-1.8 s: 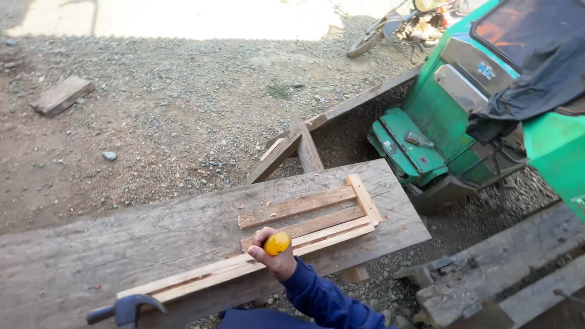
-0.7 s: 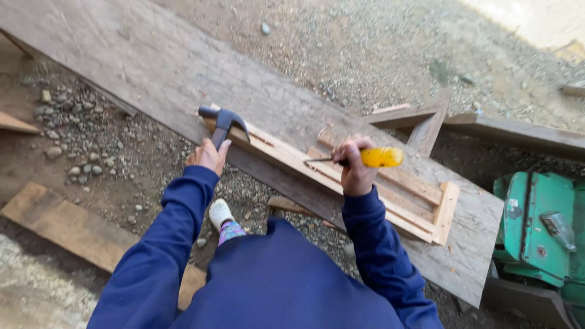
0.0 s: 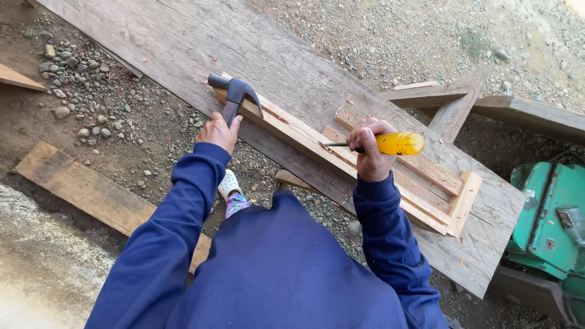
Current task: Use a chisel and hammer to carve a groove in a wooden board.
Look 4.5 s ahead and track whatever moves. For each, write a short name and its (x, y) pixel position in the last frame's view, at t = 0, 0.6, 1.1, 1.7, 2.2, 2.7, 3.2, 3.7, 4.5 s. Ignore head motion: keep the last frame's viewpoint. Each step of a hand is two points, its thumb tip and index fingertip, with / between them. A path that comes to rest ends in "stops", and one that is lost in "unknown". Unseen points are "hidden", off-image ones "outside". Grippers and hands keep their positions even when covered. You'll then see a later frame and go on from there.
claw hammer with dark handle: (232, 102) (233, 103) (235, 108) (231, 116) (237, 102) (238, 107) (230, 112) stops
chisel with yellow handle: (384, 143) (372, 138) (381, 95) (278, 91) (281, 90) (277, 96) (321, 103) (407, 136) (398, 131)
left hand: (240, 117)/(219, 126) (240, 116)/(220, 126) (242, 120)/(222, 128) (241, 124)/(220, 131) (241, 136)/(234, 125) (249, 138)/(244, 127) (244, 130)/(228, 130) (237, 124)/(216, 131) (237, 124)/(216, 131)
right hand: (365, 130)/(365, 137) (347, 123)/(351, 135) (382, 86)/(372, 92) (259, 96)/(274, 86) (260, 91)/(278, 78) (256, 103)/(281, 96) (312, 114)/(313, 96) (430, 145)/(398, 132) (391, 130)/(379, 127)

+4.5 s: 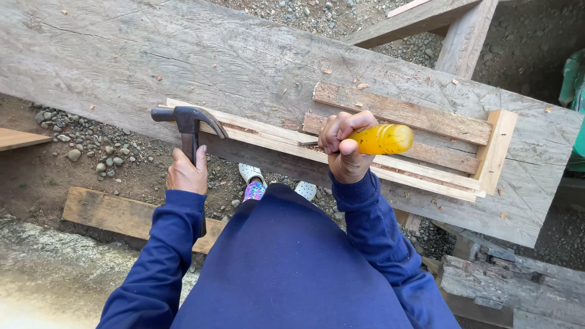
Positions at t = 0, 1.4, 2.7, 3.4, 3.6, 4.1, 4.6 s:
claw hammer with dark handle: (189, 135) (334, 202) (296, 173) (260, 178) (258, 158) (187, 135) (181, 148)
chisel with yellow handle: (367, 140) (307, 130) (332, 102) (321, 129) (318, 137) (265, 126) (202, 133)
left hand: (202, 146)/(187, 159) (312, 237)/(261, 201) (276, 216)/(233, 173) (253, 209)/(214, 169) (246, 198)/(215, 174) (195, 150)/(179, 160) (193, 151)/(173, 161)
right hand: (353, 149)/(346, 133) (305, 142)/(316, 126) (295, 131)/(300, 119) (279, 146)/(288, 120) (287, 132)/(297, 116) (243, 123)/(259, 125) (202, 146)/(206, 127)

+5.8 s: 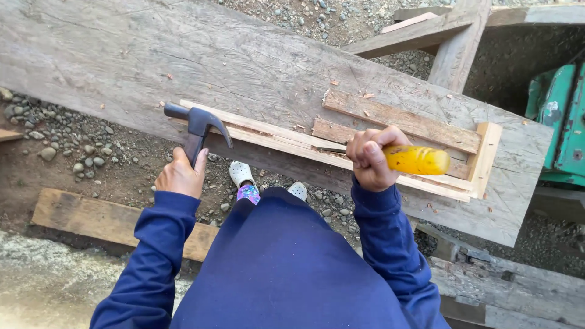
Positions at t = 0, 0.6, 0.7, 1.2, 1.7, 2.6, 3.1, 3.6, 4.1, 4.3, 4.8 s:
claw hammer with dark handle: (196, 136) (193, 139) (193, 139) (192, 138) (193, 137) (200, 122) (346, 186) (333, 185) (328, 178) (345, 167) (337, 171)
chisel with yellow handle: (395, 157) (409, 167) (411, 168) (413, 171) (412, 171) (361, 155) (314, 122) (325, 126) (338, 129) (343, 131) (338, 131)
left hand: (204, 151)/(183, 163) (203, 153)/(182, 166) (203, 154)/(182, 166) (202, 153)/(181, 165) (203, 152)/(181, 163) (209, 142)/(196, 152) (327, 227)/(293, 187) (321, 217)/(277, 187) (311, 216)/(272, 187) (331, 230)/(273, 185) (321, 231)/(271, 189)
right hand: (371, 144)/(377, 150) (388, 156)/(391, 157) (390, 158)/(392, 158) (393, 161)/(396, 160) (391, 162)/(392, 161) (323, 146)/(337, 151) (328, 133)/(326, 112) (318, 137)/(323, 118) (309, 124)/(318, 118) (308, 132)/(311, 108) (308, 130)/(310, 112)

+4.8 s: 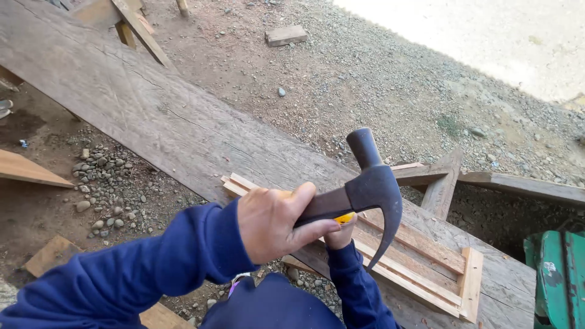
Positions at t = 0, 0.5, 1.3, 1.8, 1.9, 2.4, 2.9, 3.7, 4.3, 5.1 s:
claw hammer with dark handle: (346, 198) (259, 180) (239, 205) (184, 201) (177, 193) (193, 190) (215, 208) (232, 210) (242, 210) (244, 218)
chisel with yellow handle: (344, 218) (341, 216) (285, 199) (260, 197) (260, 197) (261, 202) (259, 211) (453, 240) (385, 221) (384, 204)
left hand: (332, 231)/(303, 209) (261, 195)/(245, 198) (240, 216)/(223, 222) (183, 196)/(187, 215) (172, 189)/(182, 207) (187, 187)/(197, 204) (210, 206)/(215, 221) (231, 216)/(226, 234) (246, 218)/(236, 232) (249, 228)/(231, 236)
right hand: (322, 211)/(325, 201) (317, 210)/(324, 213) (275, 202)/(283, 199) (260, 204)/(268, 198) (260, 204)/(267, 197) (261, 207)/(268, 202) (260, 216)/(268, 211) (427, 220)/(432, 231) (368, 210)/(373, 217) (367, 203)/(372, 209)

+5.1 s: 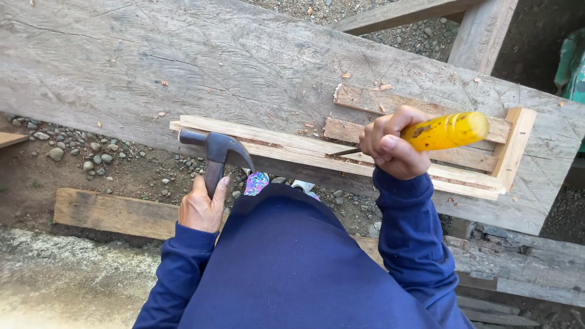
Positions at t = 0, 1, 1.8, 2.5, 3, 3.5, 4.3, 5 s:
chisel with yellow handle: (419, 136) (401, 109) (408, 122) (408, 130) (401, 133) (372, 189) (431, 170) (398, 178)
right hand: (389, 138)/(396, 142) (378, 135)/(389, 129) (407, 127)/(409, 105) (428, 146)/(405, 120) (415, 148)/(395, 124) (356, 221)/(352, 178) (463, 199)/(427, 157) (404, 207)/(384, 166)

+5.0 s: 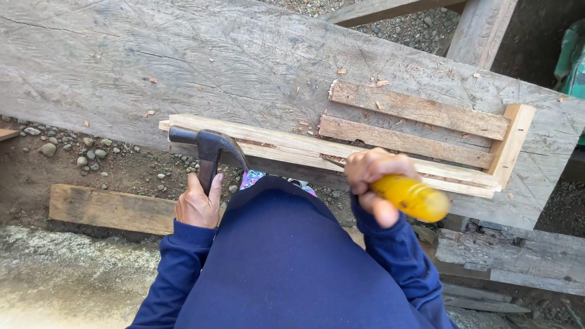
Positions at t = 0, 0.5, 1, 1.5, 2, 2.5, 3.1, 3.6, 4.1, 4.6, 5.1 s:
claw hammer with dark handle: (208, 162) (202, 161) (200, 159) (195, 155) (194, 156) (193, 155) (193, 154) (107, 236) (148, 252) (152, 245) (164, 247)
chisel with yellow handle: (391, 188) (293, 219) (231, 226) (234, 237) (238, 250) (243, 252) (256, 246) (250, 218) (249, 217) (252, 211) (261, 212)
left hand: (220, 177)/(203, 188) (214, 177)/(196, 185) (215, 176)/(196, 186) (222, 186)/(196, 182) (221, 183)/(199, 177) (214, 172)/(192, 175) (211, 170)/(190, 183) (110, 241)/(121, 249) (158, 285)/(155, 253) (160, 283)/(149, 267) (183, 283)/(157, 264)
right hand: (397, 222)/(377, 174) (274, 243)/(294, 203) (226, 240)/(234, 219) (222, 275)/(233, 227) (226, 284)/(225, 235) (231, 290)/(231, 239) (240, 285)/(248, 232) (248, 225)/(244, 211) (241, 225)/(245, 210) (242, 214)/(244, 200) (246, 218)/(256, 199)

